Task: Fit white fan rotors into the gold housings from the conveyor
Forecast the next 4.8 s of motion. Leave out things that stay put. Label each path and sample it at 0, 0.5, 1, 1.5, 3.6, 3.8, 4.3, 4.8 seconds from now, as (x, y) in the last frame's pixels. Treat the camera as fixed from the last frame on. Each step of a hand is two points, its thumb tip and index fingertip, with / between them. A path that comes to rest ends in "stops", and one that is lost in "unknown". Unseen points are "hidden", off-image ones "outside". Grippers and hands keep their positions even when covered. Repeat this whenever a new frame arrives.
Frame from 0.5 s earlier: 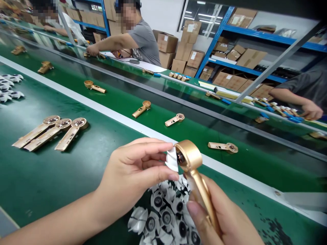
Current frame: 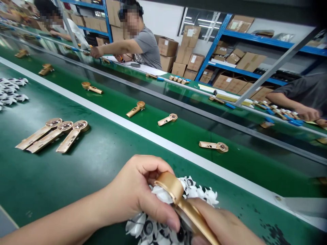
white fan rotor: hidden (135, 231) (133, 191) (111, 192) (77, 162) (96, 158) (149, 199) (162, 238)
gold fan housing: hidden (182, 121) (125, 101) stops
gold fan housing: (168, 120) (168, 120) (168, 120) (168, 120) (139, 115) (160, 149) (188, 175) (173, 188)
left hand: (178, 241)/(173, 184) (119, 234)/(149, 222) (129, 199)/(138, 174) (110, 190)/(123, 169) (77, 172)/(88, 158) (94, 162)/(105, 151) (160, 224)/(149, 182) outside/(169, 185)

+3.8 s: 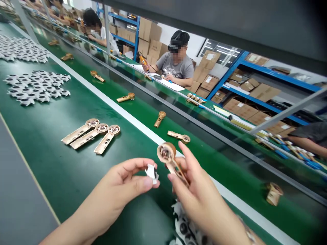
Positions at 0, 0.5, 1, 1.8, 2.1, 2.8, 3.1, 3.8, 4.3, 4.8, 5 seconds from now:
white fan rotor: (152, 173) (229, 233) outside hidden hidden hidden hidden hidden hidden hidden hidden
white fan rotor: (155, 180) (155, 180) (155, 180) hidden hidden (156, 180) (190, 221) (200, 236) (165, 171) (160, 164) (176, 186)
gold fan housing: (172, 163) (202, 199) (184, 210) (183, 145) stops
gold fan housing: (179, 137) (179, 137) (179, 137) (179, 137) (179, 137) (179, 137) (179, 137) (179, 137) (179, 137) (160, 121) (215, 172)
left hand: (154, 177)/(156, 166) outside/(224, 216) outside/(235, 221) unknown
right hand: (172, 171)/(179, 141) outside/(239, 206) outside/(251, 241) (237, 181)/(237, 171) outside outside outside (211, 234)/outside (147, 120)/(147, 114) (168, 128)/(167, 118) (217, 180)/(216, 160)

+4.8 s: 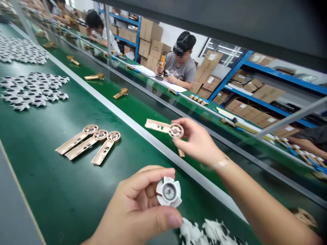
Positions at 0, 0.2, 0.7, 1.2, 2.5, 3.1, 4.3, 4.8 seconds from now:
white fan rotor: (169, 192) (203, 235) outside outside outside hidden hidden hidden
white fan rotor: hidden hidden hidden hidden hidden hidden (200, 240) (206, 204)
gold fan housing: (165, 128) (230, 192) outside outside outside (203, 159) (156, 123) (156, 123)
left hand: (185, 222)/(174, 176) outside/(204, 204) outside outside unknown
right hand: (173, 136)/(171, 125) (235, 206)/(231, 179) outside/(215, 230) outside/(213, 234) unknown

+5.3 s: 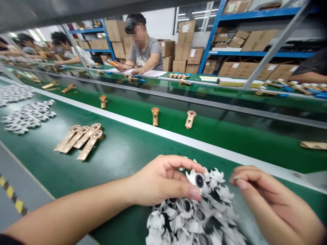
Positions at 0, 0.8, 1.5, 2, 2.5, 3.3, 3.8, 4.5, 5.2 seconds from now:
white fan rotor: (197, 180) (195, 193) (166, 144) (161, 137) (167, 137) (168, 138) (167, 145) hidden hidden
white fan rotor: hidden hidden hidden hidden hidden hidden hidden (174, 172) (170, 163)
gold fan housing: (190, 119) (190, 119) (162, 113) (149, 108) (183, 138) (181, 142) (177, 151) (193, 122) (193, 122)
left hand: (202, 195)/(205, 173) (203, 222)/(201, 185) (166, 166)/(174, 136) (155, 155)/(168, 128) (172, 144)/(167, 133) (173, 144)/(170, 133) (174, 148)/(175, 134) (174, 167)/(178, 163) (164, 162)/(173, 159)
right hand: (241, 183)/(239, 184) (212, 212)/(201, 205) (161, 113)/(164, 113) (150, 112)/(153, 112) (184, 150)/(181, 142) (185, 159)/(178, 147) (180, 163)/(173, 157) (246, 162)/(243, 165) (257, 198)/(248, 195)

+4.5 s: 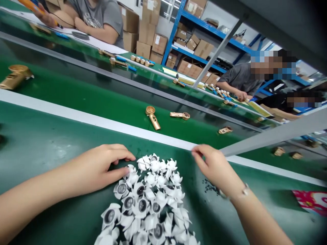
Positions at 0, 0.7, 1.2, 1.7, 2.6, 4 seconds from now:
white fan rotor: (131, 174) (126, 165) (124, 154) (132, 163) (117, 154) (126, 169)
gold fan housing: (180, 115) (180, 115) (180, 115) (180, 115) (180, 115) (121, 193)
left hand: (131, 169)/(136, 162) (120, 165)/(130, 159) (123, 161)/(124, 152) (134, 163)/(143, 145) (128, 165)/(124, 144) (131, 189)/(139, 154)
right hand: (191, 150)/(189, 152) (195, 175)/(190, 174) (193, 171)/(191, 173) (144, 167)/(139, 176) (144, 153)/(133, 148) (120, 204)/(124, 137)

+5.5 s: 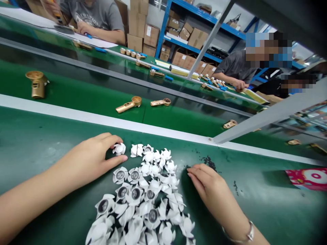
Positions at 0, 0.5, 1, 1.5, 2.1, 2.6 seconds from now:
white fan rotor: (119, 148) (127, 152) (124, 158) (114, 135) (102, 127) (114, 151)
gold fan housing: (160, 102) (160, 102) (160, 102) (160, 102) (144, 116) (110, 157)
left hand: (126, 156)/(121, 145) (126, 153)/(132, 140) (126, 168)/(127, 149) (112, 137)/(118, 129) (102, 132)/(110, 117) (122, 167)/(119, 134)
right hand: (192, 174)/(187, 173) (167, 160)/(164, 167) (134, 156)/(128, 160) (139, 116)/(135, 105) (146, 119)/(152, 105) (131, 168)/(129, 132)

